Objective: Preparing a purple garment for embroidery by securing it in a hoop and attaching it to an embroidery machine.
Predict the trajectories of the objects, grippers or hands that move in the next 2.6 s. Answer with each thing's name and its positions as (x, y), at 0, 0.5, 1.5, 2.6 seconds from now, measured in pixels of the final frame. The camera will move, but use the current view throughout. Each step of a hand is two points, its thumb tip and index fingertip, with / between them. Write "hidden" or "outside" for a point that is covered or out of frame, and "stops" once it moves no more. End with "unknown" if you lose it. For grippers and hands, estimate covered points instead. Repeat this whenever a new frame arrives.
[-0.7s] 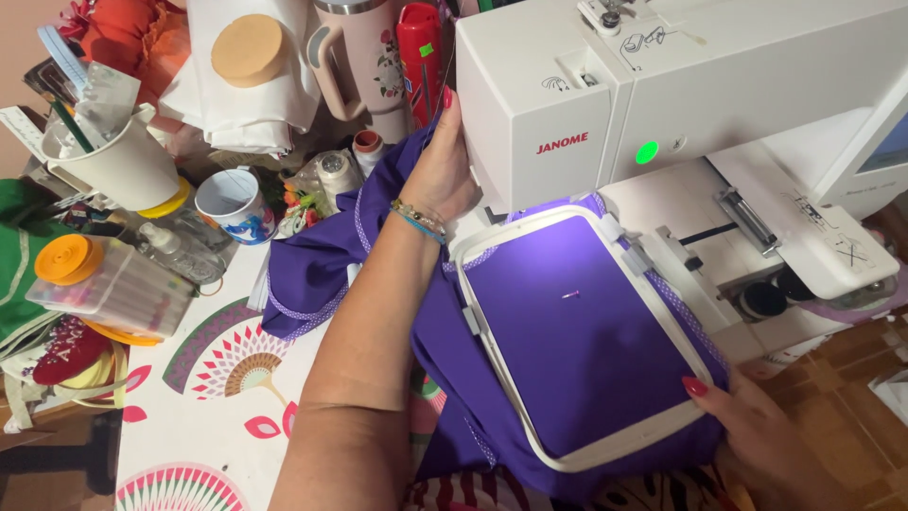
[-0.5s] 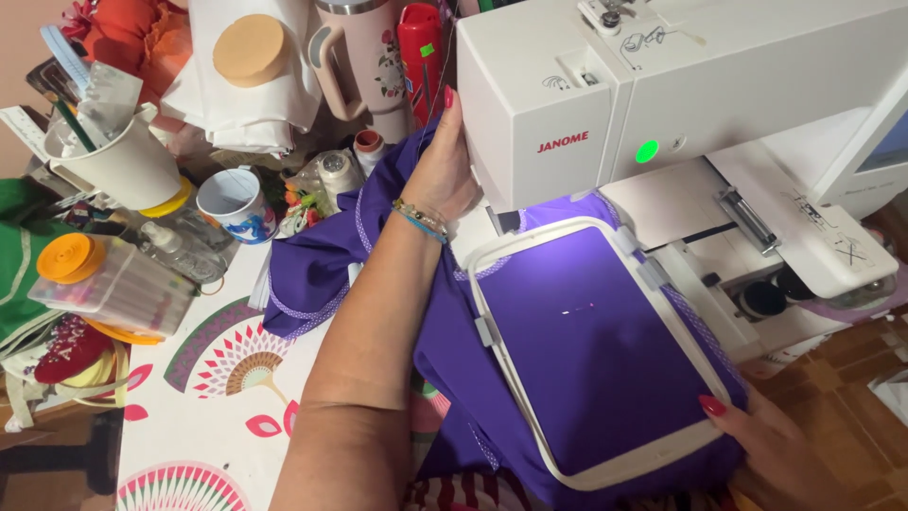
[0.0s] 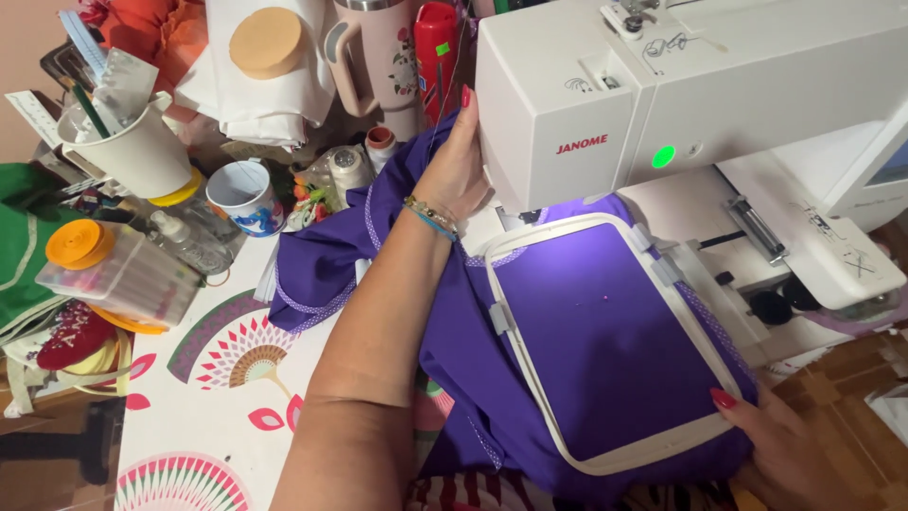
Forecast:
white embroidery hoop with purple garment: (613, 343) (658, 387) (613, 319) (564, 277)
left hand: (468, 91)/(531, 86) (467, 90)/(522, 79) (470, 95)/(522, 86) (467, 151)/(445, 193)
right hand: (720, 394)/(715, 369) (765, 443)/(781, 403) (728, 399)/(715, 361) (670, 356)/(680, 297)

